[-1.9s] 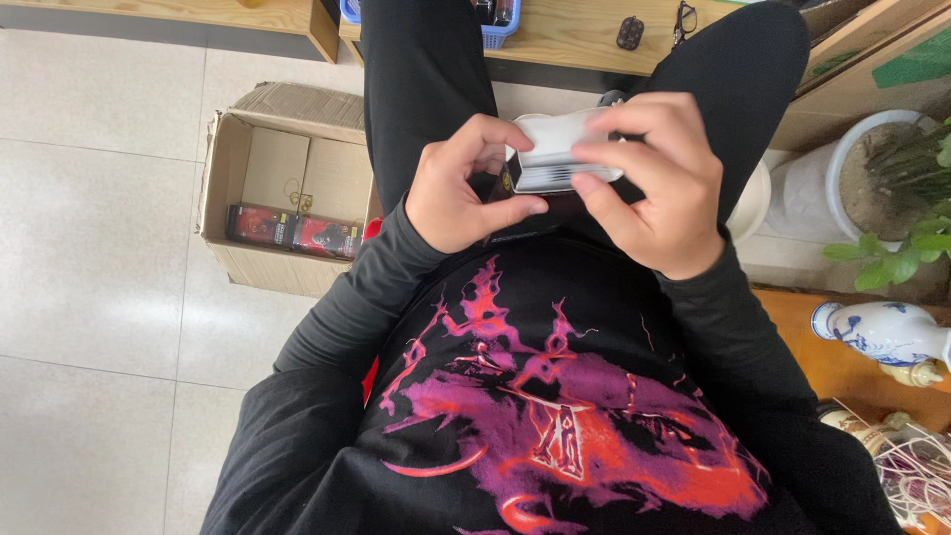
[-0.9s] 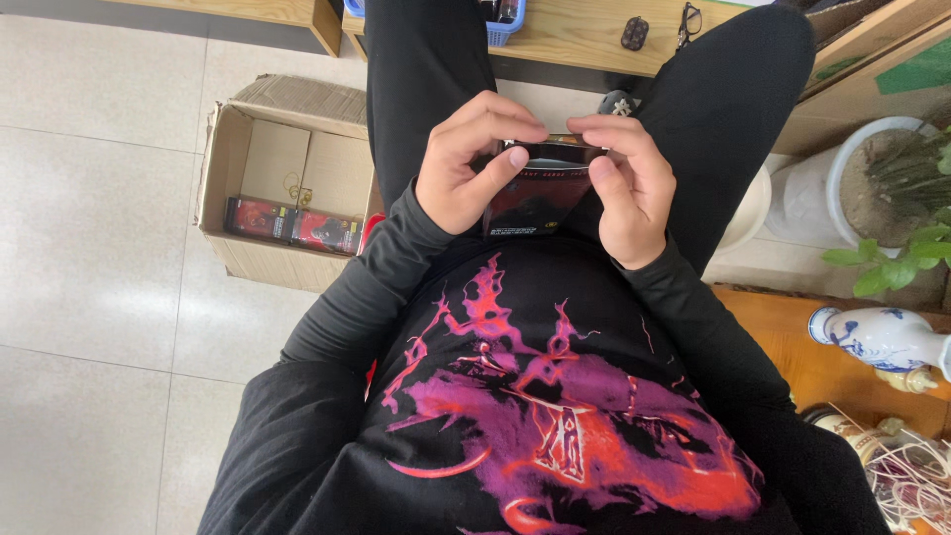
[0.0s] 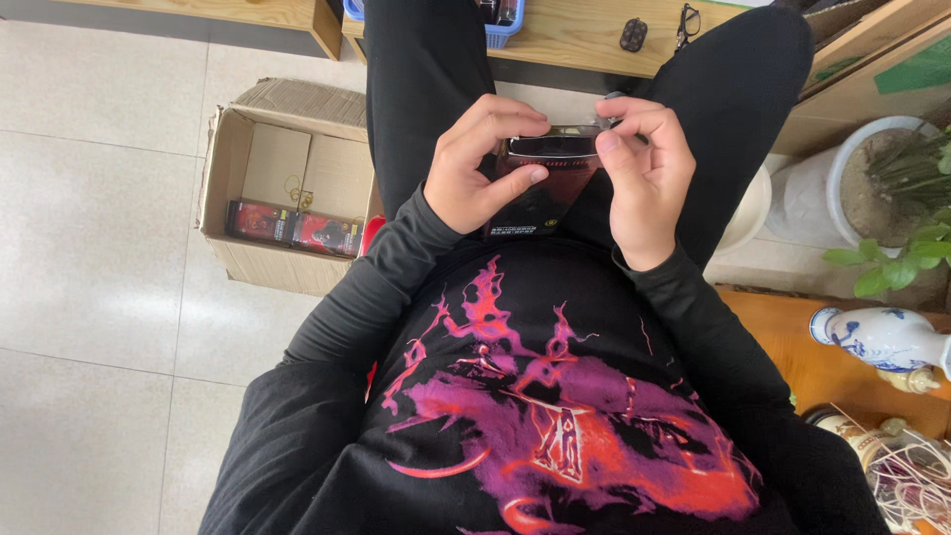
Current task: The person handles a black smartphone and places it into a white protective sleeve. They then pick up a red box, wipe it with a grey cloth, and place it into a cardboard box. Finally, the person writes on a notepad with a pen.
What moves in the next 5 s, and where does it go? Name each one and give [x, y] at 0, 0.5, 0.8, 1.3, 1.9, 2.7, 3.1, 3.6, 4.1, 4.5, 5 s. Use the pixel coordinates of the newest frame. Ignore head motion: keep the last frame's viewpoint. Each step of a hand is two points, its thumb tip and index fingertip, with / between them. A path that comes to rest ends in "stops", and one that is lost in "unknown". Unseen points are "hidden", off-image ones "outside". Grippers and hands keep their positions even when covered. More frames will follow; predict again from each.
red and black gorilla box: [541, 183] [539, 180] [536, 176] [516, 92] outside outside outside outside outside outside outside
left hand: [547, 172]/[545, 137] [542, 163]/[541, 154] [547, 160]/[542, 115] [504, 32]/outside outside outside outside outside outside outside outside
right hand: [605, 141]/[614, 145] [594, 152]/[601, 138] [571, 150]/[574, 135] [527, 177]/[522, 156] [558, 9]/[573, 4] outside outside outside outside outside outside

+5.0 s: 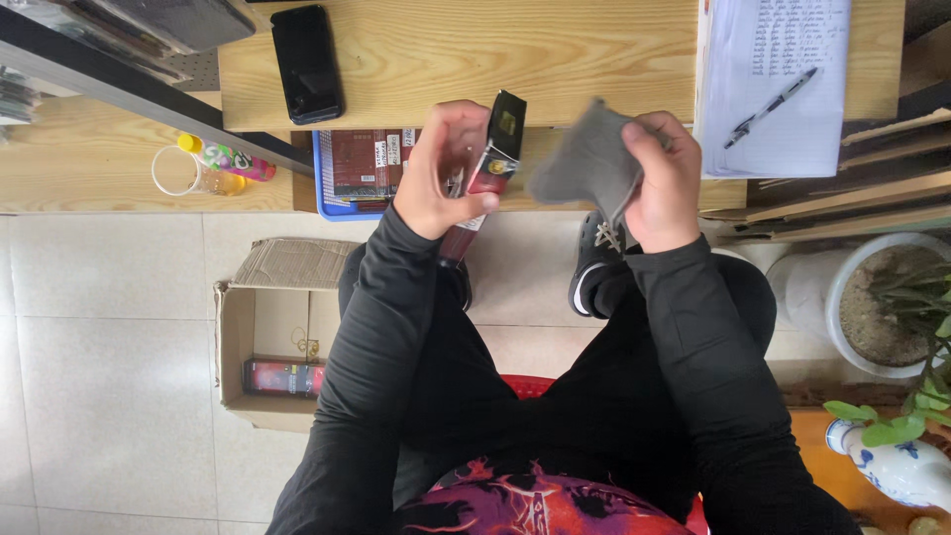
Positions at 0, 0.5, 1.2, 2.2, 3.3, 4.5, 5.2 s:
red and black gorilla box: [487, 166] [494, 248] [517, 226] [495, 179] [470, 155] [446, 169] [447, 173]
grey cloth: [591, 160] [547, 178] [553, 165] [534, 263] [460, 204] [645, 74] [599, 81]
left hand: [505, 211]/[484, 114] [547, 255]/[549, 169] [551, 248]/[542, 183] [463, 152]/[455, 127] [426, 122]/[479, 113] [377, 104]/[424, 84] [372, 104]/[429, 88]
right hand: [629, 135]/[635, 141] [575, 275]/[553, 176] [604, 246]/[568, 188] [559, 182]/[532, 197] [476, 271]/[460, 229] [697, 75]/[706, 84] [512, 211]/[479, 201]

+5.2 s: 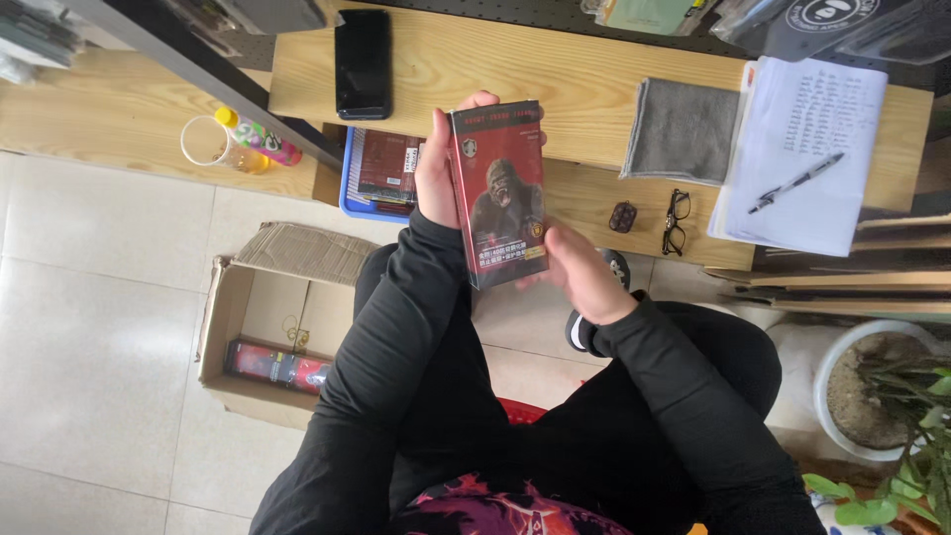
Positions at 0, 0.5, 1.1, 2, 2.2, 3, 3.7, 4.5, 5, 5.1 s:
red and black gorilla box: [499, 193] [535, 151] [500, 73] [495, 88] stops
clear and black pen: [795, 183] [795, 183] [797, 182] [746, 287] [748, 274] [744, 435] [746, 183] [767, 206] [707, 201] [695, 181]
white lined notepad: [802, 156] [802, 156] [802, 156] [792, 153] [796, 152] [755, 253] [647, 148] [644, 183] [646, 176] [649, 174]
left hand: [441, 116]/[497, 111] [526, 172]/[503, 131] [518, 144]/[479, 62] [514, 219]/[509, 200] [529, 288]/[533, 272] [685, 340]/[659, 255] [581, 226]/[574, 163] [596, 243]/[591, 204] [589, 245]/[586, 213] [591, 248]/[591, 219]
right hand: [548, 239]/[514, 223] [550, 204]/[552, 209] [777, 227]/[764, 184] [816, 238]/[782, 237] [798, 238]/[797, 229] [745, 388]/[793, 374] [691, 188]/[697, 176] [879, 198]/[764, 189] [797, 210]/[690, 199] [756, 207]/[689, 176]

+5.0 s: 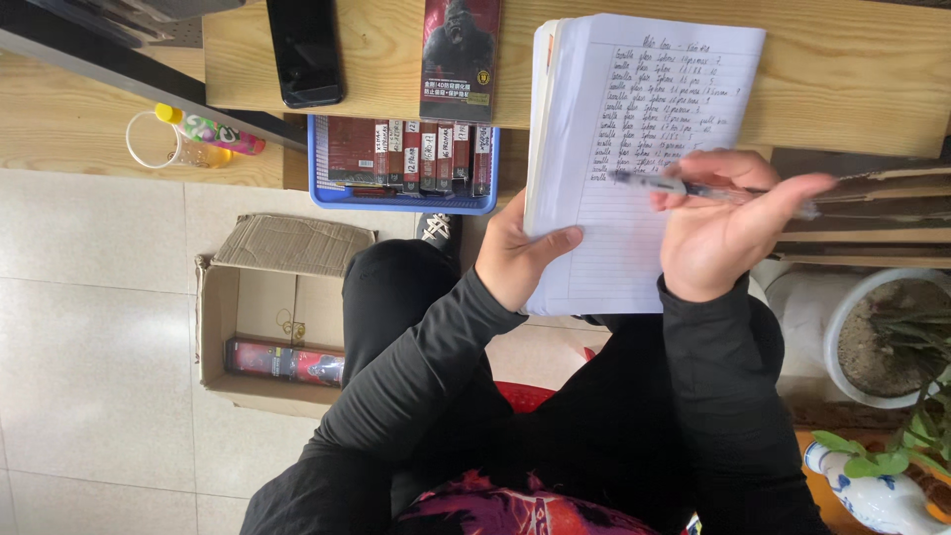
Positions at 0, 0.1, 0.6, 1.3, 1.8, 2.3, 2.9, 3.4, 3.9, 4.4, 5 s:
clear and black pen: [710, 193] [695, 170] [674, 248] [668, 252] [667, 254] [669, 255] [675, 257] [677, 257] [680, 255] [685, 260] [692, 261]
left hand: [577, 237]/[573, 198] [580, 241]/[578, 205] [588, 239]/[573, 218] [586, 241]/[571, 221] [584, 245]/[570, 225] stops
right hand: [820, 198]/[689, 182] [769, 195]/[688, 153] [621, 225]/[637, 208] [618, 207]/[626, 223] [614, 210]/[621, 228] [618, 209]/[627, 230] [621, 211]/[633, 234] [624, 209]/[635, 238] [632, 203]/[641, 235] [636, 203]/[647, 243] [643, 208]/[655, 248]

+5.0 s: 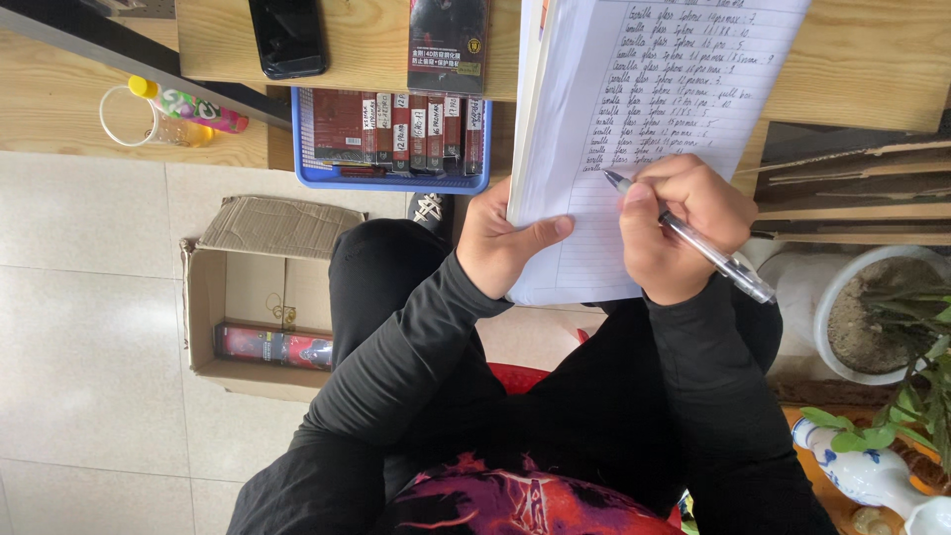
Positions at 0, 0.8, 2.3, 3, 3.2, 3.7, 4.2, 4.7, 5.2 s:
clear and black pen: [689, 235] [698, 231] [704, 214] [680, 224] [682, 234] [684, 237] [678, 235] [679, 238] [684, 241]
white lined notepad: [646, 134] [645, 133] [626, 132] [626, 122] [628, 124] [639, 130] stops
left hand: [582, 222]/[569, 206] [583, 222]/[567, 206] [570, 211]/[558, 195] [560, 212]/[550, 195] [563, 211]/[551, 191] [566, 217]/[553, 201] [569, 214]/[556, 197] [563, 219]/[552, 203] [563, 221]/[552, 204]
right hand: [640, 181]/[652, 222] [643, 177]/[651, 211] [632, 170]/[646, 194] [623, 175]/[631, 197] [622, 182]/[630, 199] [626, 181]/[636, 202] [628, 178]/[634, 201] [628, 179]/[638, 208] [635, 177]/[645, 217]

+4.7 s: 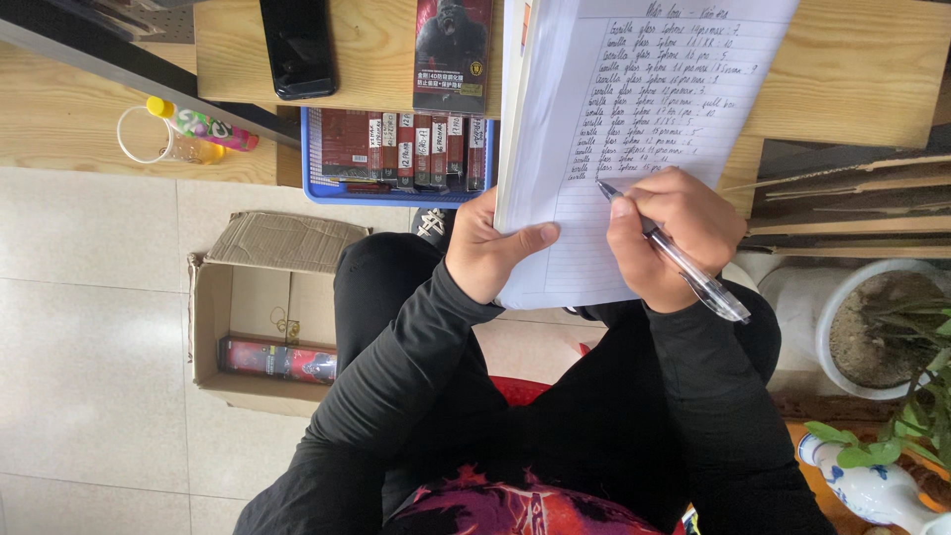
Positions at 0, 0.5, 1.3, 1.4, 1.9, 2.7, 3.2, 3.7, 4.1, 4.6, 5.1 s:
clear and black pen: [672, 250] [676, 252] [685, 254] [682, 252] [716, 244] [725, 220] [700, 240] [697, 238] [692, 241] [697, 244] [700, 246]
right hand: [621, 194]/[632, 221] [628, 191]/[639, 230] [637, 192]/[651, 237] [634, 192]/[645, 233] [664, 182]/[669, 220] [660, 179]/[682, 198] [641, 185]/[651, 214] [640, 182]/[651, 214] [636, 186]/[648, 221] [642, 187]/[656, 224] [646, 186]/[660, 229]

